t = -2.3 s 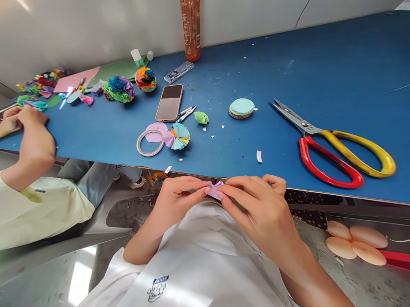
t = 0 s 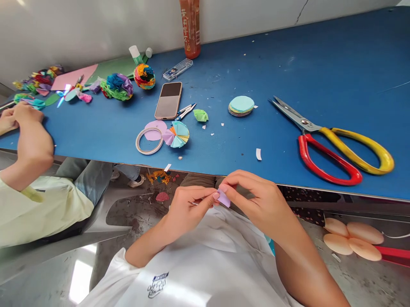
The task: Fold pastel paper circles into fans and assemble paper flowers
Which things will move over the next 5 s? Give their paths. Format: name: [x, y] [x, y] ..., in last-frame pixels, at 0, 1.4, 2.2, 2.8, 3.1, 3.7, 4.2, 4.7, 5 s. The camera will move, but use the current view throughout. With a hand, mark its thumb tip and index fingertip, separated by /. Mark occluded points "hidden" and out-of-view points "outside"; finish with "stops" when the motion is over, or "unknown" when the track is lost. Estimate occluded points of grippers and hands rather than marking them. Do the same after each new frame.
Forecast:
folded purple paper flower: [223, 198] [219, 202] [218, 199] [220, 199] [221, 199] [216, 164] [221, 180] [231, 177] [237, 179]
left hand: [218, 193]/[224, 198] [220, 203]/[220, 202] [227, 210]/[218, 206] [223, 198]/[221, 198] [223, 201]/[222, 202] [221, 172]/[215, 169] [220, 190]/[218, 164] [226, 187]/[226, 168] [229, 188]/[232, 168]
right hand: [223, 184]/[222, 195] [228, 199]/[221, 209] [227, 198]/[222, 209] [229, 191]/[222, 203] [230, 192]/[223, 205] [217, 177]/[211, 152] [226, 183]/[224, 165] [228, 177]/[233, 169] [235, 175]/[233, 168]

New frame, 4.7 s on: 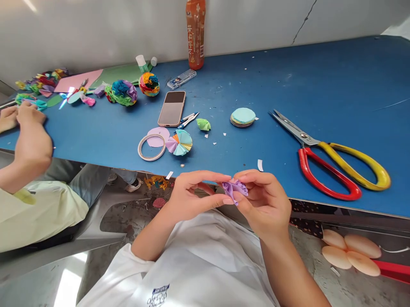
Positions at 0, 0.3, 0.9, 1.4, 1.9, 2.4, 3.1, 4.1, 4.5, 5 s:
folded purple paper flower: [234, 189] [241, 192] [234, 188] [234, 191] [239, 199] [247, 208] [243, 198] [238, 194] [234, 191] [238, 192]
left hand: [230, 199]/[230, 179] [233, 200]/[236, 180] [230, 192]/[230, 179] [231, 198]/[234, 191] [233, 206]/[235, 192] [242, 211]/[229, 190] [237, 207]/[227, 190] [231, 201]/[227, 191] [226, 199]/[227, 192] [228, 203]/[237, 196]
right hand: [232, 188]/[237, 181] [239, 187]/[237, 180] [232, 186]/[239, 186] [233, 192]/[231, 191] [251, 207]/[237, 196] [242, 213]/[249, 220] [238, 202]/[245, 204] [230, 201]/[235, 204] [229, 200]/[227, 200] [237, 202]/[228, 206]

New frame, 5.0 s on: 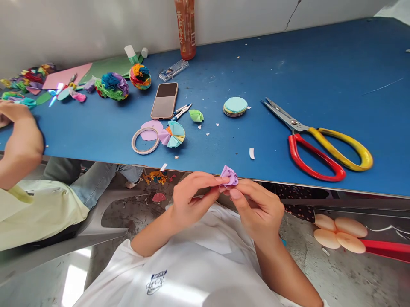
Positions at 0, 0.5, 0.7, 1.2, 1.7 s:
folded purple paper flower: [229, 177] [218, 185] [218, 192] [206, 203] [203, 205]
left hand: [220, 189]/[226, 180] [215, 183]/[216, 171] [214, 189]/[215, 177] [208, 199]/[206, 194] [206, 201]/[208, 197]
right hand: [229, 187]/[220, 191] [222, 181]/[221, 181] [220, 187]/[221, 188] [211, 193]/[213, 203] [209, 195]/[211, 204]

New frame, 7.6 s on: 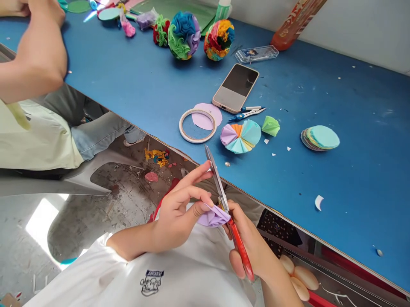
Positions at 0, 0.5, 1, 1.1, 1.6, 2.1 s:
folded purple paper flower: [213, 217] [213, 216] [213, 217] [211, 217] [175, 207] hidden
large scissors with red and yellow handles: [228, 217] [227, 217] [225, 216] [225, 214] [253, 232] [343, 306]
left hand: [209, 203]/[211, 206] [210, 201]/[209, 205] [208, 203]/[208, 206] [207, 204]/[206, 207] [176, 193]/[172, 201] unknown

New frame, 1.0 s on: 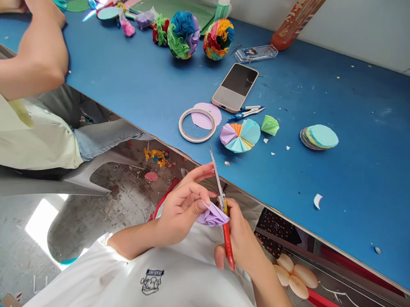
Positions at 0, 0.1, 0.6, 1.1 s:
folded purple paper flower: [213, 216] [211, 216] [175, 206] hidden
large scissors with red and yellow handles: [225, 215] [225, 214] [252, 230] [342, 303]
left hand: [208, 202]/[208, 205] [207, 203]/[206, 206] [177, 192]/[172, 200] unknown
right hand: [213, 239]/[217, 206] [212, 237]/[219, 204] [220, 248]/[254, 219] [294, 289]/[342, 282]

